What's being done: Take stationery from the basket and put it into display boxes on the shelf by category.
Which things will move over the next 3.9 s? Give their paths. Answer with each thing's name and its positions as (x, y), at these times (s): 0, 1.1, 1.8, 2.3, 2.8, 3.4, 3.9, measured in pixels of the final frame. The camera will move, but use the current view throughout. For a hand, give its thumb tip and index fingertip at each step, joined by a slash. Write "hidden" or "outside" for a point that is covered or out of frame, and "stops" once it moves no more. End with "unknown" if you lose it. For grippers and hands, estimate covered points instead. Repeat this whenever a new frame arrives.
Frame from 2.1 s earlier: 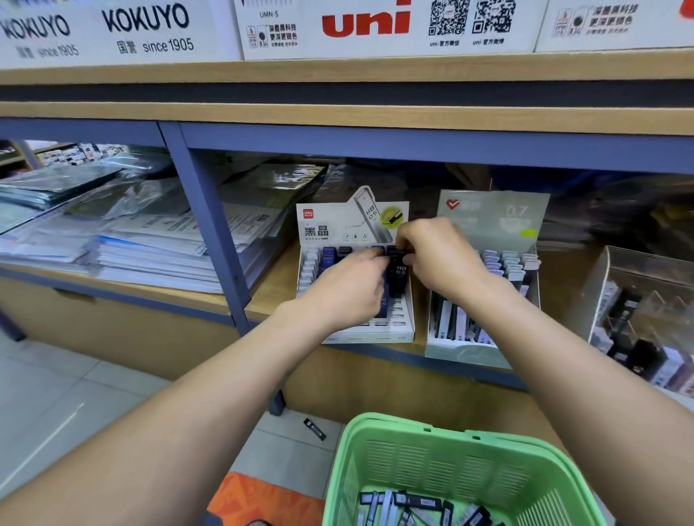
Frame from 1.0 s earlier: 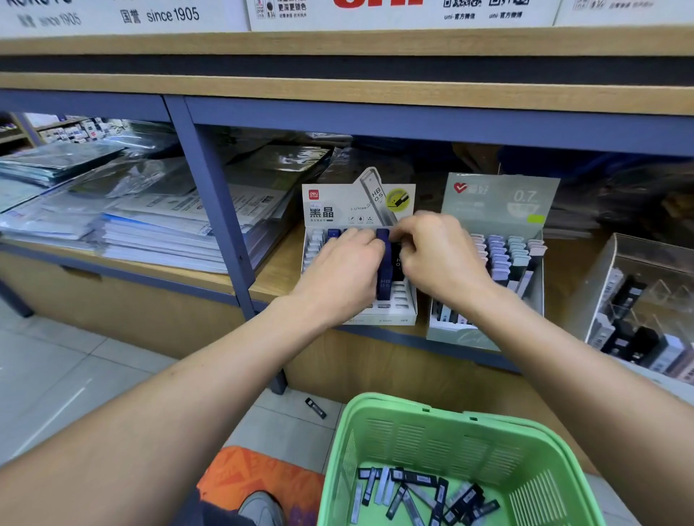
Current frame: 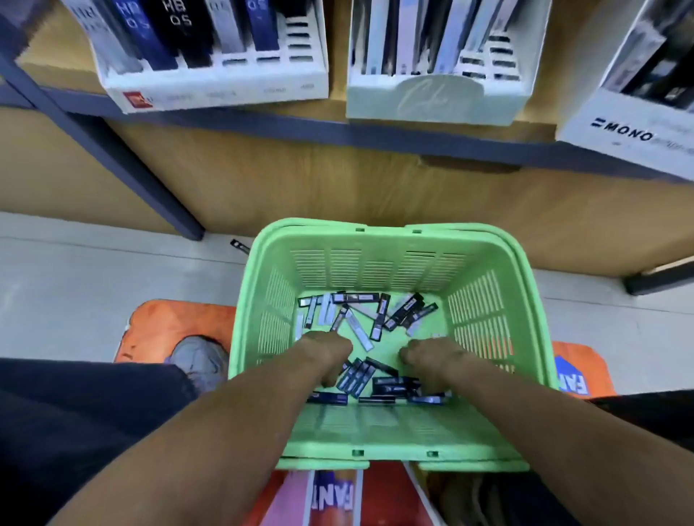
bunch of lead cases: hidden hidden (371, 319) (373, 311) (361, 315) (361, 329) (363, 321)
left hand: (323, 380)/(333, 357) (317, 329)/(319, 303) (374, 337)/(357, 330) (375, 337)/(369, 328) (349, 330)/(344, 319) (351, 348)/(348, 344) (371, 336)/(356, 335)
right hand: (428, 382)/(409, 354) (428, 337)/(411, 309) (394, 332)/(397, 324) (380, 334)/(375, 332) (420, 312)/(413, 312) (401, 361)/(404, 321) (369, 352)/(370, 334)

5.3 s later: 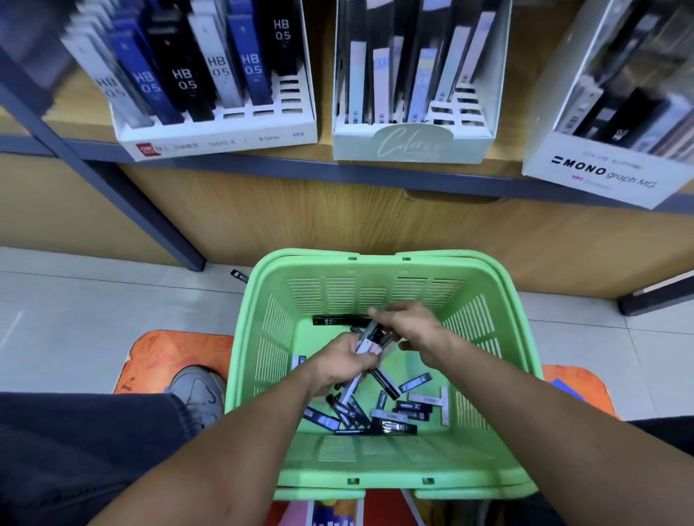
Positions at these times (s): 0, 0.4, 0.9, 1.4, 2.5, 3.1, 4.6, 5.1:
bunch of lead cases: (362, 352) (352, 352) (348, 245) (262, 72) outside outside outside outside
grey HB lead case: hidden (396, 305) (460, 265) (368, 151) (213, 60) (223, 79) stops
small black lead case: (384, 383) (378, 383) (394, 286) (327, 141) outside outside outside outside
left hand: (378, 359)/(376, 360) (371, 361)/(369, 353) (374, 258)/(377, 250) (296, 99)/(285, 77) outside outside outside outside
right hand: (367, 314)/(375, 317) (397, 278)/(404, 282) (417, 274)/(421, 259) (390, 129)/(360, 115) (201, 14)/(199, 6) outside outside outside

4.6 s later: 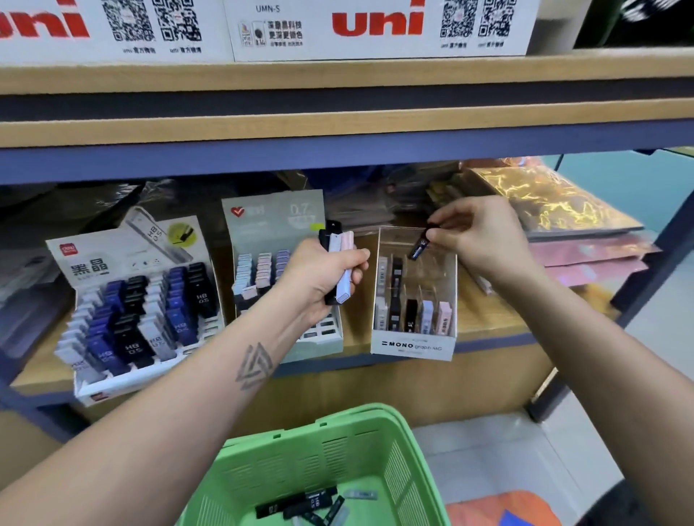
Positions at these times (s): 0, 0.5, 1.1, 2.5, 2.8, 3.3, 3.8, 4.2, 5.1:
bunch of lead cases: (338, 261) (340, 268) (345, 264) (326, 252) (327, 260) (333, 249) (347, 269) (356, 255) (354, 272)
small black lead case: (421, 244) (427, 256) (416, 306) hidden hidden hidden hidden hidden hidden
light blue lead case: hidden hidden hidden (369, 281) (380, 274) (386, 275) (405, 271) (396, 285) (441, 309)
left hand: (365, 259)/(358, 260) (365, 265)/(358, 267) (368, 260)/(361, 263) (341, 255)/(337, 257) (358, 257)/(351, 270) (364, 266)/(347, 260) (375, 270)/(363, 271) (386, 269)/(370, 265) (385, 282)/(367, 278)
right hand: (429, 234)/(429, 223) (436, 238)/(434, 226) (413, 299)/(415, 294) (392, 299)/(384, 286) (392, 293)/(394, 280) (399, 284)/(398, 267) (420, 275)/(415, 259) (404, 298)/(403, 284) (441, 298)/(442, 293)

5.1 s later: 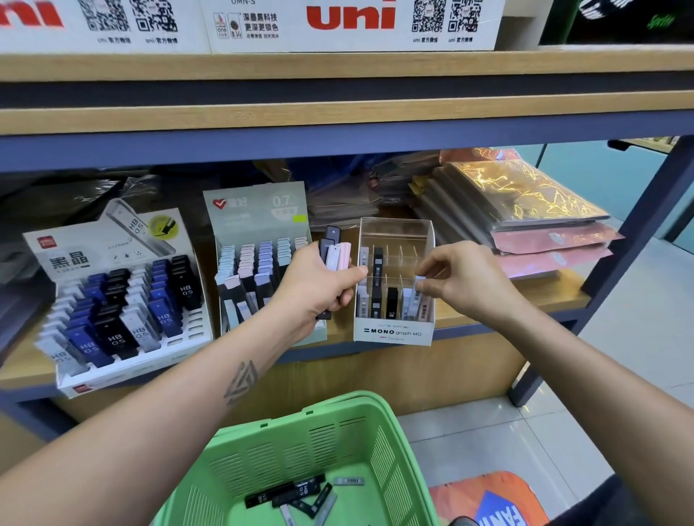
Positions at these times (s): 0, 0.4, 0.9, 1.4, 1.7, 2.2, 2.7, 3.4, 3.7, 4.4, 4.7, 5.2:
bunch of lead cases: (333, 260) (335, 263) (344, 281) (348, 292) (337, 289) (342, 280) (346, 279) (351, 285) (353, 289) (358, 298) (346, 298) (347, 290)
pink lead case: hidden hidden hidden (369, 293) (373, 278) (384, 271) (425, 286) (425, 304) stops
pink lead case: hidden hidden hidden hidden hidden hidden hidden hidden hidden (379, 292) (380, 293) (382, 278)
left hand: (363, 269)/(345, 265) (364, 273)/(347, 269) (378, 286)/(365, 291) (376, 299)/(380, 297) (362, 294)/(363, 293) (366, 285)/(365, 285) (371, 283)/(368, 285) (373, 294)/(371, 292) (376, 297)/(375, 298) (384, 311)/(387, 303) (376, 294)/(378, 296) (370, 285)/(379, 287)
right hand: (417, 284)/(418, 279) (415, 299)/(410, 294) (421, 286)/(410, 288) (379, 283)/(379, 278) (397, 288)/(386, 266) (402, 267)/(398, 254) (432, 273)/(431, 265) (429, 300)/(427, 298) (435, 301)/(429, 302) (383, 278)/(384, 277) (389, 275)/(394, 273) (403, 263)/(398, 257)

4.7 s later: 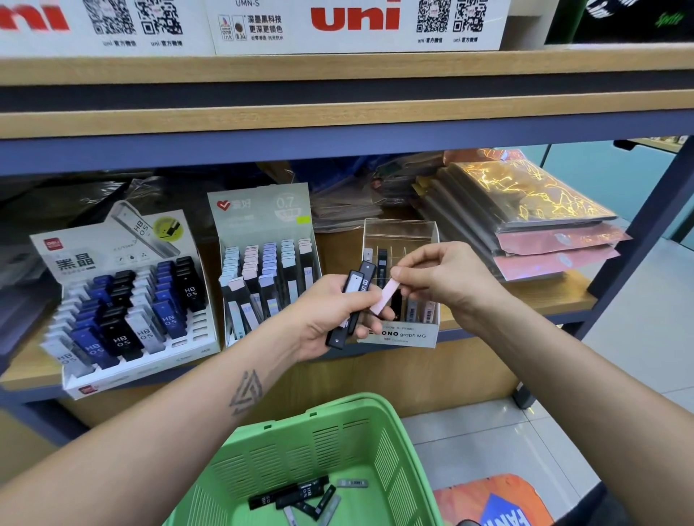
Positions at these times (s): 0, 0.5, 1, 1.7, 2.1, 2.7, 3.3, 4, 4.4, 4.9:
bunch of lead cases: (350, 299) (351, 291) (352, 287) (360, 295) (365, 290) (353, 288) (354, 282) (328, 257) (330, 265) (336, 275)
pink lead case: (385, 295) (386, 279) (429, 255) (425, 273) stops
small pale grey lead case: hidden hidden hidden (364, 294) (376, 290) (382, 275) (391, 270) (373, 258) (371, 272) (369, 267)
left hand: (381, 296)/(382, 298) (374, 287)/(383, 288) (381, 281)/(379, 281) (373, 288)/(383, 286) (380, 281)/(389, 280) (381, 292)/(380, 280) (376, 286)/(374, 283) (337, 243)/(347, 248) (340, 252)/(348, 255) (343, 257)/(353, 255)
right hand: (393, 277)/(398, 275) (407, 264)/(403, 259) (439, 235)/(437, 229) (432, 251)/(428, 248) (402, 253)/(397, 254) (397, 270)/(393, 258) (405, 262)/(404, 254) (379, 238)/(377, 230) (374, 253)/(371, 247) (351, 250)/(352, 240)

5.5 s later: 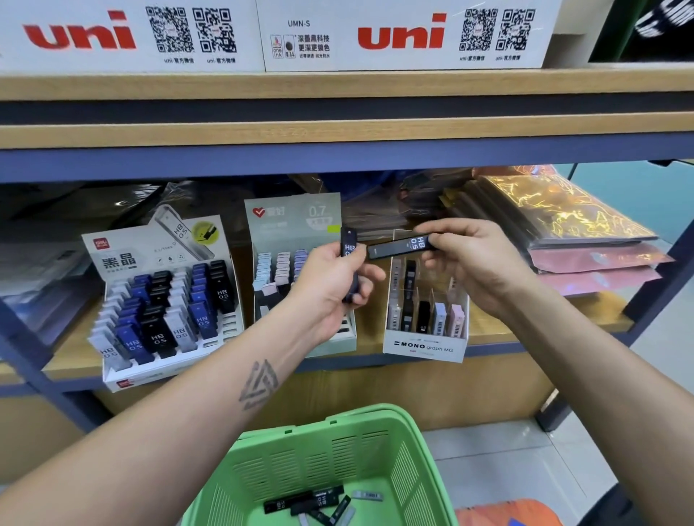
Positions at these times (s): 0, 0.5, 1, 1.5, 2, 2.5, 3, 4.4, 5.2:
black HB lead case: (401, 246) (294, 293) (216, 294) (215, 293) (195, 301) hidden hidden hidden hidden
black HB lead case: (348, 260) (262, 253) (198, 296) (204, 300) (217, 301) (254, 294) (251, 293) (225, 279) hidden
left hand: (359, 250)/(364, 253) (252, 242)/(259, 242) (152, 300)/(154, 293) (155, 302)/(153, 297) (165, 302)/(156, 288) (167, 308)/(176, 287) (166, 315)/(180, 306) outside outside
right hand: (431, 241)/(419, 233) (301, 266)/(302, 256) (220, 275)/(210, 271) (221, 278)/(212, 278) (161, 264)/(161, 261) (213, 279)/(210, 277) (211, 283)/(205, 283) outside outside

